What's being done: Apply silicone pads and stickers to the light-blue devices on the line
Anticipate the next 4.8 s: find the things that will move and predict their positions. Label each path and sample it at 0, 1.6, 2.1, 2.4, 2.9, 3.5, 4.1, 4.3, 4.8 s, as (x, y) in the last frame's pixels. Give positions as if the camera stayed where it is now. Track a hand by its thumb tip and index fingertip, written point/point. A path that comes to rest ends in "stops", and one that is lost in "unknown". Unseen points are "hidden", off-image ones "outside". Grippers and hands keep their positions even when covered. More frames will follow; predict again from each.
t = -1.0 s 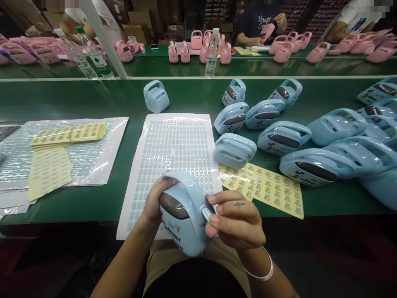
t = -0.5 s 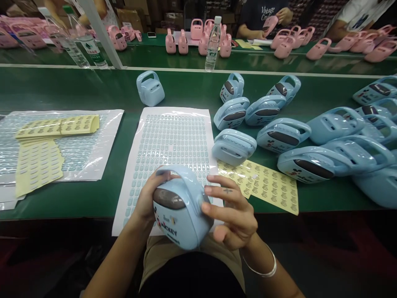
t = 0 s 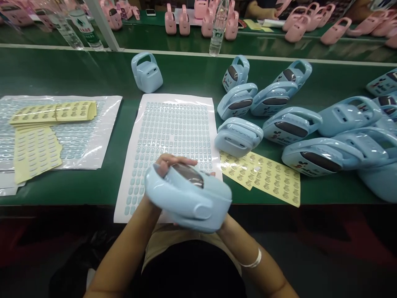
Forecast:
light-blue device with handle: (189, 199) hidden (187, 209) (186, 209) (185, 204) (161, 124) (163, 66) (151, 71) (151, 71)
light-blue device with handle: (236, 74) (236, 74) (236, 74) (236, 74) (236, 74) (236, 74) (236, 74) (236, 74) (238, 40)
small light-blue silicone pad: hidden (214, 214) (201, 212) (202, 214) (200, 203) hidden hidden hidden hidden
right hand: (216, 170)/(179, 176) (218, 221)/(218, 213) (203, 223)/(204, 222) (203, 224)/(206, 223) (199, 209)/(200, 211) (207, 185)/(201, 175) (194, 211)/(197, 197) (195, 211)/(198, 197) (195, 199)/(193, 198)

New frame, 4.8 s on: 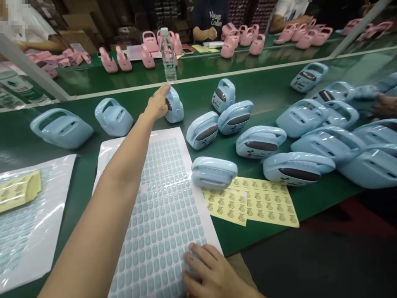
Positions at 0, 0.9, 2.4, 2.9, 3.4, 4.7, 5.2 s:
light-blue device with handle: (173, 105) outside outside (123, 276) outside outside outside
left hand: (164, 102)/(170, 87) (157, 205)/(156, 192) (114, 271)/(138, 209) (113, 220)/(124, 223) (142, 255)/(133, 262) (148, 258)/(147, 258) outside/(160, 236)

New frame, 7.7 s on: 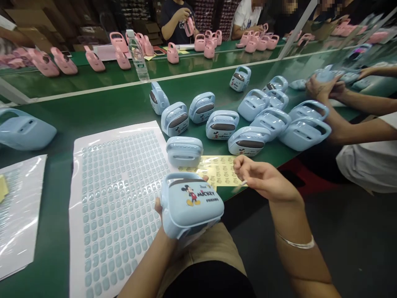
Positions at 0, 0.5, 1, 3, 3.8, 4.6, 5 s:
light-blue device with handle: (191, 204) (163, 185) (162, 189) (55, 121) (66, 116) stops
light-blue device with handle: (159, 99) (159, 99) (159, 99) (159, 99) (159, 99) (135, 104) (134, 109)
small label sticker: (243, 183) (190, 207) (186, 196) hidden hidden hidden hidden
left hand: (154, 197)/(199, 176) (115, 188)/(159, 155) (117, 191)/(161, 158) (77, 130)/(15, 106) (194, 187)/(199, 176) (125, 90)/(128, 84) (128, 97)/(136, 91)
right hand: (246, 181)/(246, 185) (190, 203)/(197, 208) (187, 192)/(192, 197) (214, 176)/(218, 180) (217, 179)/(219, 183) (238, 176)/(238, 183) (237, 178)/(238, 183)

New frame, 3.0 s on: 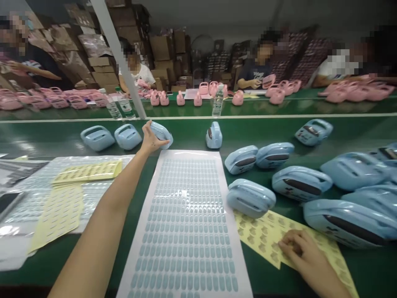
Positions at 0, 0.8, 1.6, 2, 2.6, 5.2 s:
light-blue device with handle: (161, 135) (147, 151) stops
small label sticker: hidden hidden (327, 274) (331, 281) (347, 283) hidden
left hand: (170, 144)/(151, 124) (258, 244)/(264, 233) (210, 125)/(213, 120) (210, 129)/(216, 126) unknown
right hand: (280, 242)/(284, 249) (287, 250)/(290, 257) (338, 271)/(334, 282) (343, 277)/(338, 283) (351, 280)/(357, 286) outside/(197, 295)

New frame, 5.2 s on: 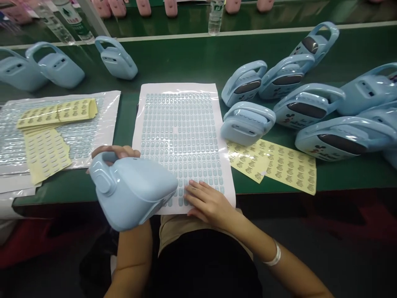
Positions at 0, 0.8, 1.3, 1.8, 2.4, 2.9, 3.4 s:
light-blue device with handle: hidden (135, 198) (140, 219) (138, 241) (140, 235) (129, 224) (137, 211)
right hand: (189, 210)/(188, 198) (189, 204)/(185, 199) (194, 222)/(187, 234) (194, 234)/(188, 249) (195, 221)/(187, 238) (187, 272)/(180, 205) (189, 179)/(153, 181)

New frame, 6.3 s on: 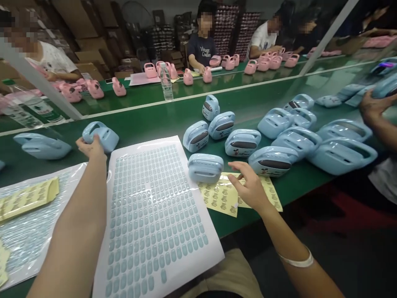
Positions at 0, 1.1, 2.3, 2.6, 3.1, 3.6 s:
light-blue device with handle: (205, 168) (139, 215) (168, 237) (191, 233) (192, 248) (180, 247)
small light-blue silicone pad: hidden hidden (198, 248) (183, 216) (184, 196) (186, 257)
right hand: (228, 174)/(226, 165) outside (207, 250)/(202, 249) (194, 216)/(188, 219) (188, 196)/(184, 199) (192, 262)/(191, 270)

